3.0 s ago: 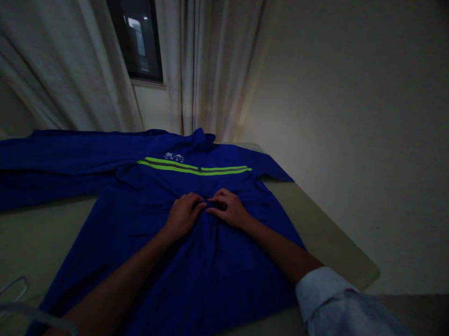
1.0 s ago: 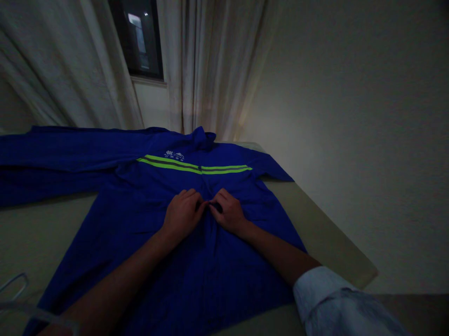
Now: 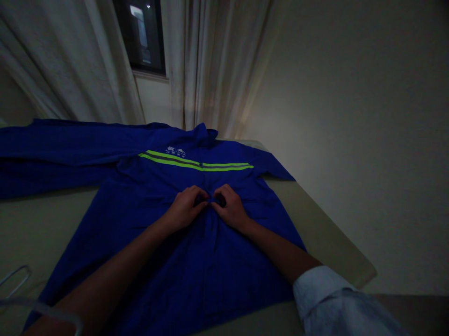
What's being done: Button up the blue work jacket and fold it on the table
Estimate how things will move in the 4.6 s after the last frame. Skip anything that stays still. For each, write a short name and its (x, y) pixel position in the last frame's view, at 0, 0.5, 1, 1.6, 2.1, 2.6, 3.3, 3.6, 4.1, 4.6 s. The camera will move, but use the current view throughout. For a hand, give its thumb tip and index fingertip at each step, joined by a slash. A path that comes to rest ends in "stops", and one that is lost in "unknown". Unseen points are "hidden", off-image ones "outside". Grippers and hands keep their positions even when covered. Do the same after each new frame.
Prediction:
left hand: (205, 201)/(207, 198) (201, 215)/(202, 216) (199, 232)/(203, 235) (206, 225)/(211, 219) (207, 227)/(212, 228) (205, 223)/(217, 220) (204, 222)/(206, 222) (202, 223)/(207, 222) (199, 241)/(199, 237) (205, 233)/(212, 238)
right hand: (213, 201)/(214, 198) (211, 232)/(216, 228) (215, 228)/(219, 228) (217, 221)/(216, 220) (221, 230)/(217, 222) (213, 220)/(216, 219) (215, 222)/(216, 220) (219, 233)/(216, 222) (218, 232)/(216, 224) (225, 218)/(224, 214)

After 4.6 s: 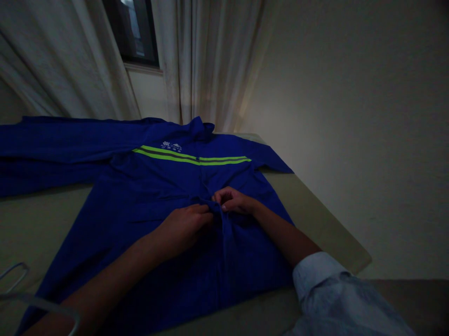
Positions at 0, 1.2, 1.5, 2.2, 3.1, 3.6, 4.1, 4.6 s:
left hand: (202, 226)/(209, 231) (201, 219)/(204, 220) (200, 217)/(202, 218) (205, 213)/(207, 214) (210, 215)/(204, 210) (212, 216)/(196, 207) (209, 218)/(202, 212) (212, 223)/(210, 220)
right hand: (221, 211)/(221, 207) (212, 221)/(213, 214) (212, 222)/(212, 214) (214, 220)/(217, 214) (216, 220)/(217, 217) (219, 222)/(217, 215) (217, 220)/(218, 218) (216, 216)/(217, 216)

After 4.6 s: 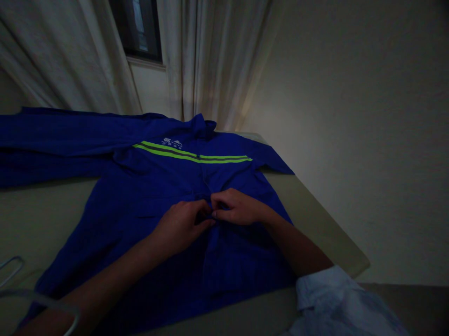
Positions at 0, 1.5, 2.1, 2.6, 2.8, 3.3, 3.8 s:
left hand: (211, 221)/(210, 219) (209, 244)/(209, 208) (202, 177)/(202, 177) (199, 174)/(206, 168) (199, 175)/(208, 169) (199, 174)/(202, 175) (199, 175)/(203, 173)
right hand: (216, 215)/(217, 215) (215, 190)/(217, 183) (211, 171)/(209, 173) (207, 174)/(207, 175) (208, 174)/(207, 176) (207, 176)/(205, 175) (205, 177)/(204, 175)

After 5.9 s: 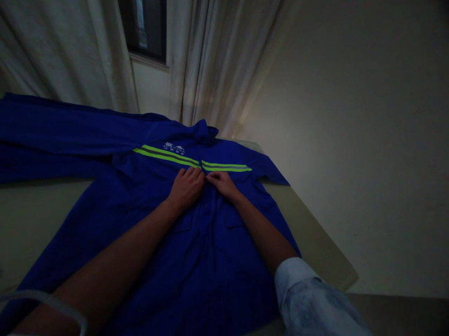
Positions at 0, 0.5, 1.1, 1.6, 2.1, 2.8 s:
left hand: (204, 180)/(202, 182) (204, 181)/(205, 182) (203, 181)/(201, 180) (203, 193)/(199, 178) (200, 185)/(199, 175) (164, 286)/(178, 251)
right hand: (205, 178)/(207, 180) (205, 178)/(206, 181) (205, 182)/(204, 179) (209, 190)/(205, 188) (203, 167)/(202, 163) outside/(195, 298)

